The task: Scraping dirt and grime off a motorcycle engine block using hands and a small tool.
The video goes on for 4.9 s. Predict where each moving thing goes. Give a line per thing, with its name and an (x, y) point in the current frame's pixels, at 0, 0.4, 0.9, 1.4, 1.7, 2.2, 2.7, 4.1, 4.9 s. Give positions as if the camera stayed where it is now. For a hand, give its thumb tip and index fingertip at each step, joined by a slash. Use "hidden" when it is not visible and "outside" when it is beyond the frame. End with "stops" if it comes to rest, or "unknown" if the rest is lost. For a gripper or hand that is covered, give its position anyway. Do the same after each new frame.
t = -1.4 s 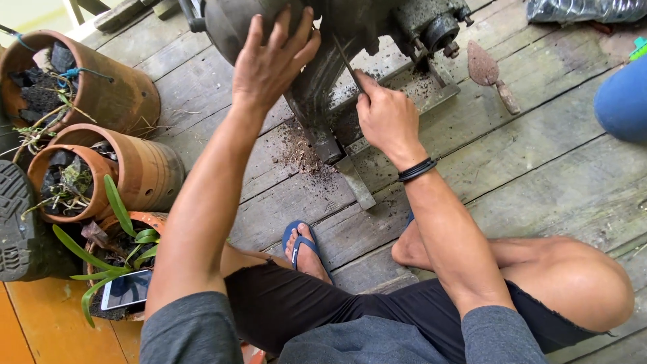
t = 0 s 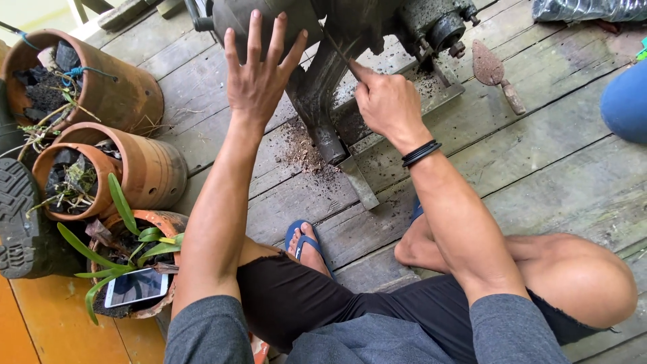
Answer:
screwdriver with amber handle: (347, 60) (347, 60) (356, 74) (350, 70) (355, 65) (352, 71) (357, 68) (372, 84) (371, 88)
left hand: (276, 44)/(303, 28) (277, 48)/(297, 35) (258, 54)/(299, 34) (278, 50)/(296, 35) (276, 50)/(297, 34) (279, 46)/(296, 31) (282, 50)/(296, 34) (282, 48)/(297, 34) (314, 153)/(308, 114)
right hand: (367, 80)/(354, 60) (359, 75)/(351, 48) (361, 90)/(360, 62) (364, 81)/(351, 60) (364, 76)/(355, 50) (361, 80)/(349, 53) (370, 85)/(371, 87) (376, 91)/(372, 73) (364, 98)/(367, 74)

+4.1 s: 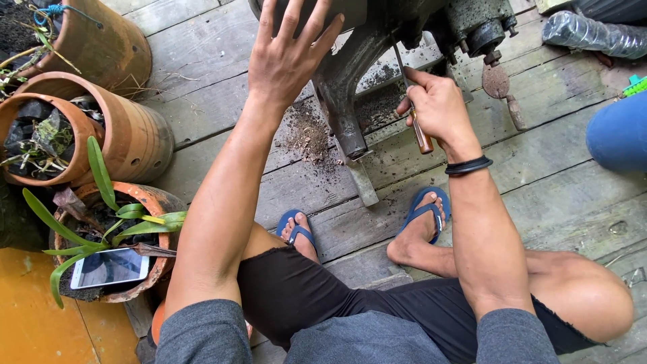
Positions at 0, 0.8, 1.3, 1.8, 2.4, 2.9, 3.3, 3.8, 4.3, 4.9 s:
screwdriver with amber handle: (405, 81) (404, 84) (403, 62) (396, 45) (415, 57) (410, 51) (409, 50) (407, 49) (405, 47) (398, 48)
left hand: (317, 26)/(340, 13) (335, 144)/(333, 102) (323, 145)/(322, 110) (333, 146)/(331, 106) (334, 146)/(333, 107) (331, 147)/(328, 107) stops
right hand: (411, 89)/(405, 69) (398, 94)/(400, 69) (414, 79)/(406, 71) (418, 64)/(410, 72) (433, 70)/(432, 40) (432, 64)/(424, 64) (407, 42)/(407, 53) (420, 49)/(416, 59) (426, 58)/(413, 58) (432, 69)/(428, 73)

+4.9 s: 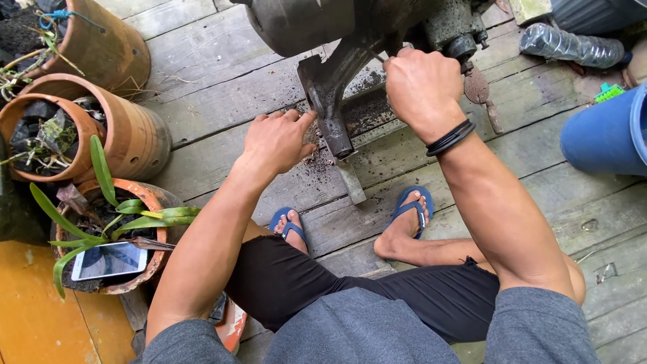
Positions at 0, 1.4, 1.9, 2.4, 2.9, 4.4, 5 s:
screwdriver with amber handle: (380, 59) hidden hidden hidden hidden (397, 81) (393, 91)
left hand: (316, 147)/(313, 110) (329, 155)/(324, 120) (329, 155)/(324, 116) (327, 153)/(322, 116) (324, 148)/(319, 114) (319, 146)/(317, 117) (317, 146)/(316, 116)
right hand: (410, 78)/(407, 81) (399, 54)/(391, 64) (411, 70)/(401, 77) (400, 62)/(389, 69) (398, 68)/(386, 75) (408, 93)/(402, 80) (407, 103)/(398, 90)

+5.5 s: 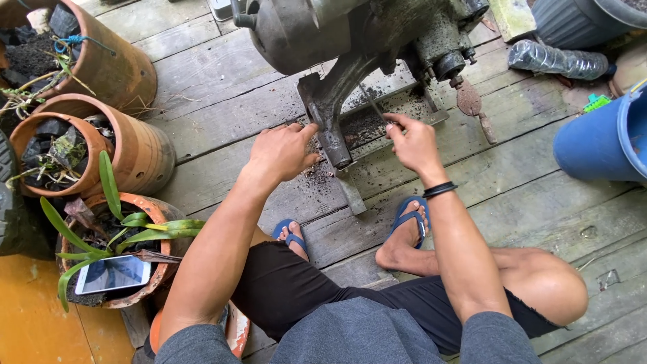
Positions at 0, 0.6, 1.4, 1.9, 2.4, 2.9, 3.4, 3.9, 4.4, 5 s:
screwdriver with amber handle: (381, 115) (385, 105) (382, 106) (376, 108) (374, 109) (381, 106) (388, 104) stops
right hand: (390, 130)/(383, 119) (386, 122)/(384, 105) (382, 122)/(380, 102) (376, 124)/(373, 106) (376, 126)/(372, 108) (381, 122)/(378, 104) (390, 119)/(390, 100) (381, 121)/(380, 100) (381, 121)/(379, 101) (389, 119)/(386, 100)

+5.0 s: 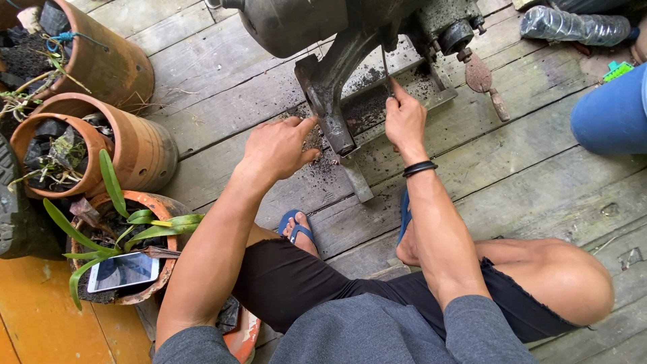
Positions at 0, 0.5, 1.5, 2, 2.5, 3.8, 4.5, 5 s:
screwdriver with amber handle: (389, 85) (376, 91) (374, 90) (370, 95) (368, 92) (382, 82) (383, 86) (386, 81)
right hand: (393, 101)/(389, 81) (379, 111)/(374, 91) (377, 106)/(372, 86) (370, 110)/(367, 90) (368, 109)/(365, 88) (383, 103)/(382, 82) (386, 102)/(383, 82) (398, 103)/(390, 86)

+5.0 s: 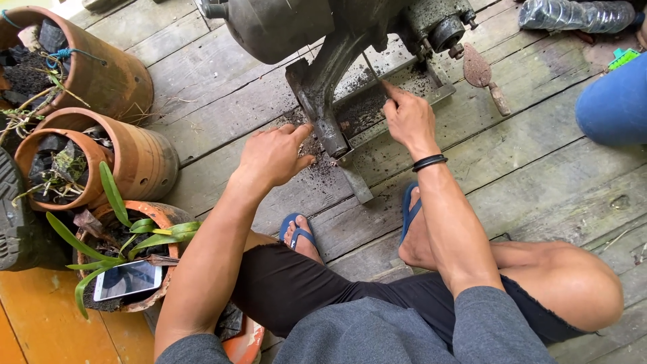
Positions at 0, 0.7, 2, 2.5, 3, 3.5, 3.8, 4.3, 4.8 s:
screwdriver with amber handle: (380, 83) (387, 72) (394, 61) (394, 71) (385, 83) (381, 86) (383, 89) (386, 97) (509, 27)
left hand: (311, 158)/(309, 128) (311, 158)/(308, 127) (311, 156)/(306, 120) (311, 155)/(309, 129) (311, 159)/(308, 129) (310, 159)/(309, 129) (306, 158)/(307, 133) (315, 142)/(315, 136) (328, 144)/(328, 118)
right hand: (393, 104)/(384, 88) (393, 91)/(382, 80) (419, 77)/(409, 74) (411, 90)/(403, 78) (402, 94)/(392, 89) (396, 100)/(388, 92) (395, 102)/(389, 96) (392, 114)/(387, 103) (525, 32)/(520, 20)

